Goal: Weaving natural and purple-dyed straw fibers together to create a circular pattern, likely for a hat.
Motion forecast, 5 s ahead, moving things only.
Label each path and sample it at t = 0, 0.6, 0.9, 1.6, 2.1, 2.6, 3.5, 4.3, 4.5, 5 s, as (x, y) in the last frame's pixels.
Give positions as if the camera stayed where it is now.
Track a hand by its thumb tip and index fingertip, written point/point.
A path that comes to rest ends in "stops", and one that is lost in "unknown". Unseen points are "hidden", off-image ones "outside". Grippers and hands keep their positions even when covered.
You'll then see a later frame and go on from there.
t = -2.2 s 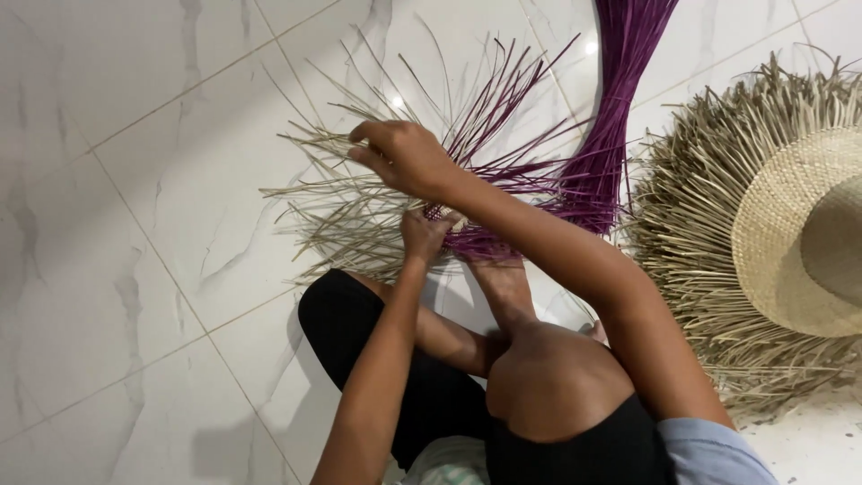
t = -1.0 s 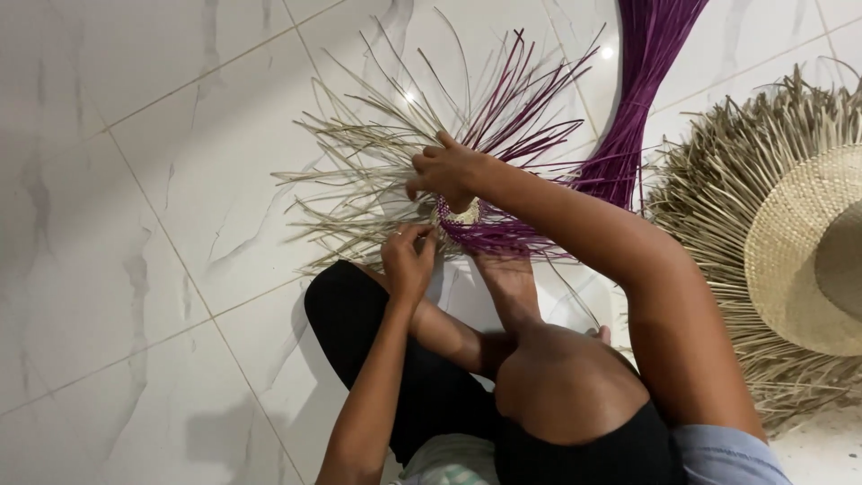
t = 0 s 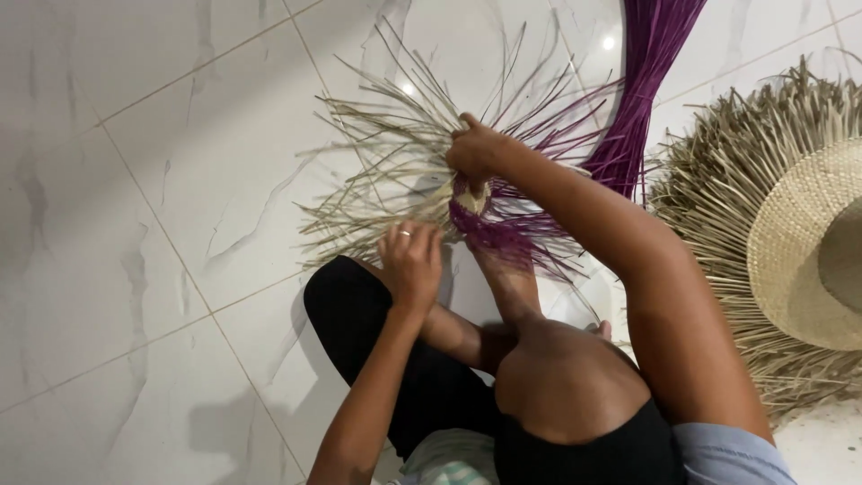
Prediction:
purple and natural straw weaving: (469, 197) (473, 186) (470, 184) (483, 157) (475, 160) (455, 167) (439, 160) (417, 163) stops
left hand: (439, 230)/(433, 232) (448, 227)/(443, 228) (444, 228)/(439, 231) (444, 206)/(440, 197) (444, 211)/(443, 210) (443, 206)/(437, 189) (449, 174)/(435, 169) (422, 171)/(406, 172) (407, 169)/(401, 167) (413, 175)/(404, 176)
right hand: (483, 198)/(467, 172) (487, 194)/(476, 164) (478, 190)/(474, 165) (492, 169)/(502, 157) (474, 181)/(487, 158) (465, 178)/(460, 149) (526, 176)/(513, 167) (459, 174)/(458, 172) (458, 172)/(459, 159) (563, 165)/(548, 164)

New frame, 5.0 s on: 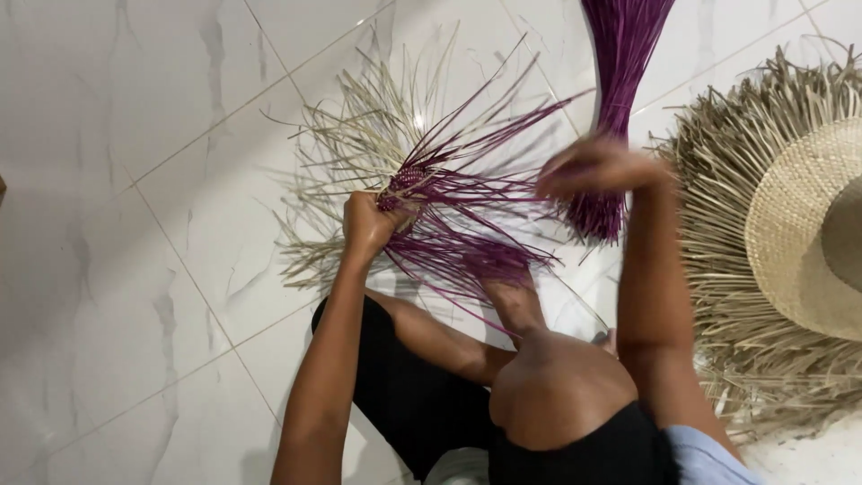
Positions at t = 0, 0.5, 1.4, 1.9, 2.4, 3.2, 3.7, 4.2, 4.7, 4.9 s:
purple and natural straw weaving: (408, 199) (419, 211) (417, 214) (420, 208) (444, 212) (440, 211) (445, 204) (447, 215) (461, 205) (440, 273)
left hand: (408, 210)/(399, 212) (419, 221)/(400, 236) (395, 232)/(399, 231) (406, 225)/(408, 226) (428, 224)/(428, 228) (419, 225)/(419, 227) (429, 228)/(422, 227) (431, 223)/(435, 211) (415, 256)/(403, 234) (479, 202)/(495, 191)
right hand: (546, 190)/(533, 191) (448, 152)/(434, 154) (437, 149)/(444, 149) (407, 148)/(441, 163) (456, 224)/(460, 159) (473, 252)/(463, 179) (522, 188)/(480, 200) (423, 278)/(465, 189) (481, 255)/(478, 195) (477, 268)/(463, 251)

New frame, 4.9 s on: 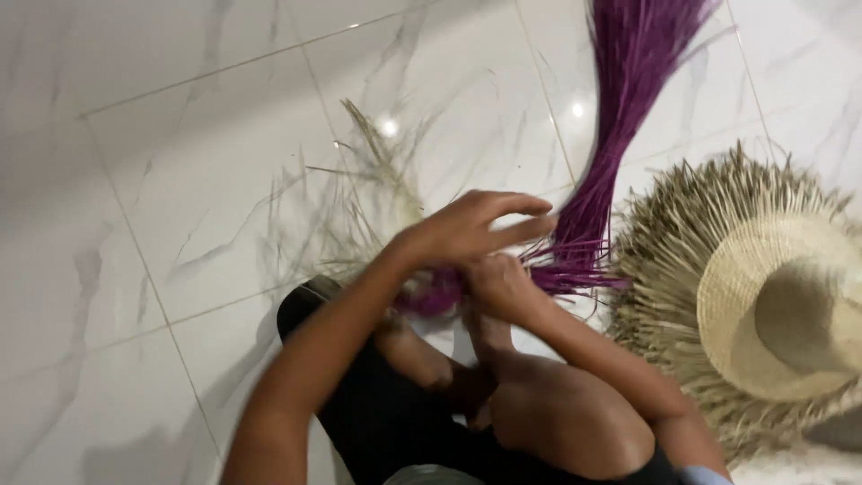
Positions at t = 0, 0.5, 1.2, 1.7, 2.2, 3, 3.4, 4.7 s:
purple and natural straw weaving: (431, 286) (454, 404) (474, 227) (482, 222) (485, 235) (487, 242) (492, 244) (488, 255)
left hand: (533, 230)/(535, 221) (414, 382)/(399, 360) (296, 199)/(265, 162) (432, 217)/(486, 246) (389, 173)/(325, 169) (470, 224)/(465, 222) (469, 234)/(463, 231) (471, 250)/(470, 250)
right hand: (469, 287)/(459, 268) (507, 379)/(452, 350) (518, 260)/(506, 210) (521, 266)/(515, 215) (521, 278)/(519, 225) (493, 247)/(497, 245) (479, 261)/(481, 254) (472, 233)/(470, 235)

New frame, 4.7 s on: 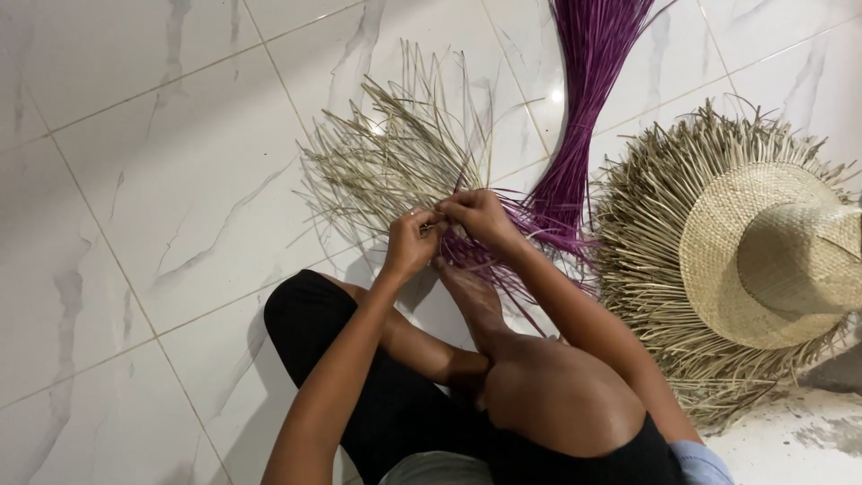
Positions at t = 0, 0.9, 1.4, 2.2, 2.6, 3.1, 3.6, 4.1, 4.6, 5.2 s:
right hand: (442, 208)/(440, 210) (450, 222)/(458, 223) (452, 253)/(450, 241) (461, 255)/(471, 240) (476, 234)/(474, 219) (471, 230)/(473, 229) (476, 227)/(476, 229) (458, 221)/(462, 228) (354, 171)/(344, 161) (465, 245)/(469, 227)

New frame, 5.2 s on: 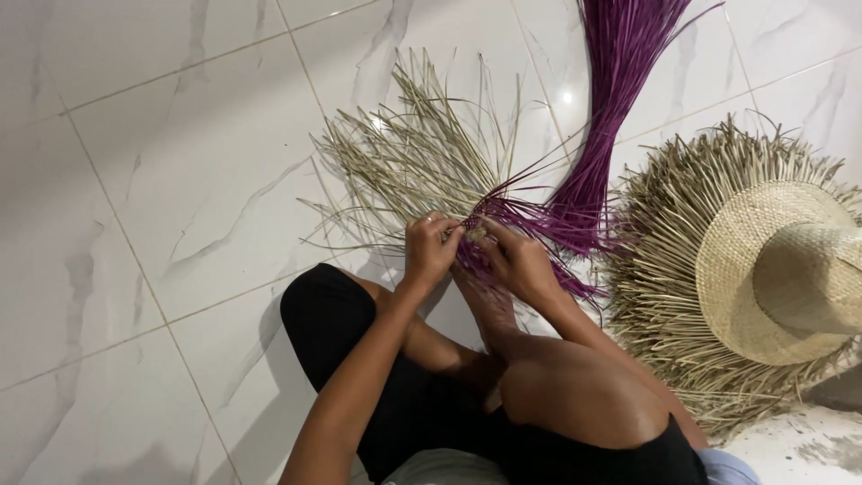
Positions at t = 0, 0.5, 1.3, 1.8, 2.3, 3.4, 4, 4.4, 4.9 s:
purple and natural straw weaving: (477, 229) (479, 226) (478, 222) (479, 217) (458, 206) (467, 226) (468, 224) (464, 226) (460, 225)
left hand: (462, 231)/(459, 229) (464, 236)/(463, 232) (468, 214)/(460, 231) (458, 210)/(458, 230) (429, 196)/(435, 215) (454, 236)/(448, 243) (453, 232)/(446, 239) (451, 233)/(448, 244) (460, 236)/(453, 242)
right hand: (481, 248)/(484, 230) (467, 234)/(476, 231) (469, 248)/(466, 243) (459, 209)/(488, 188) (414, 165)/(415, 135) (510, 262)/(504, 238) (491, 254)/(485, 232) (494, 253)/(489, 228) (486, 246)/(477, 234)

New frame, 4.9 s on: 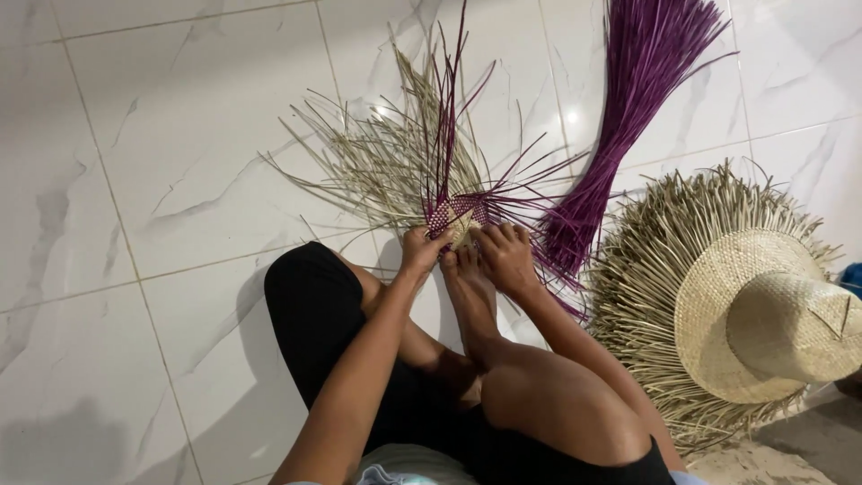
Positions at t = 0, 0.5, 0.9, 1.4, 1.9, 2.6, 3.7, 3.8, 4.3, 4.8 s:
left hand: (456, 232)/(448, 237) (457, 237)/(448, 229) (440, 245)/(429, 238) (432, 233)/(431, 230) (437, 233)/(436, 230) (436, 241)/(437, 233) (434, 233)/(433, 229) (434, 232)/(432, 229) (436, 228)/(432, 228) (437, 222)/(428, 225)
right hand: (480, 246)/(473, 233) (474, 246)/(466, 235) (478, 244)/(469, 228) (478, 239)/(484, 236) (441, 246)/(441, 240) (445, 249)/(443, 243) (435, 188)/(430, 187) (438, 179)/(432, 177) (436, 246)/(432, 239) (425, 244)/(423, 241)

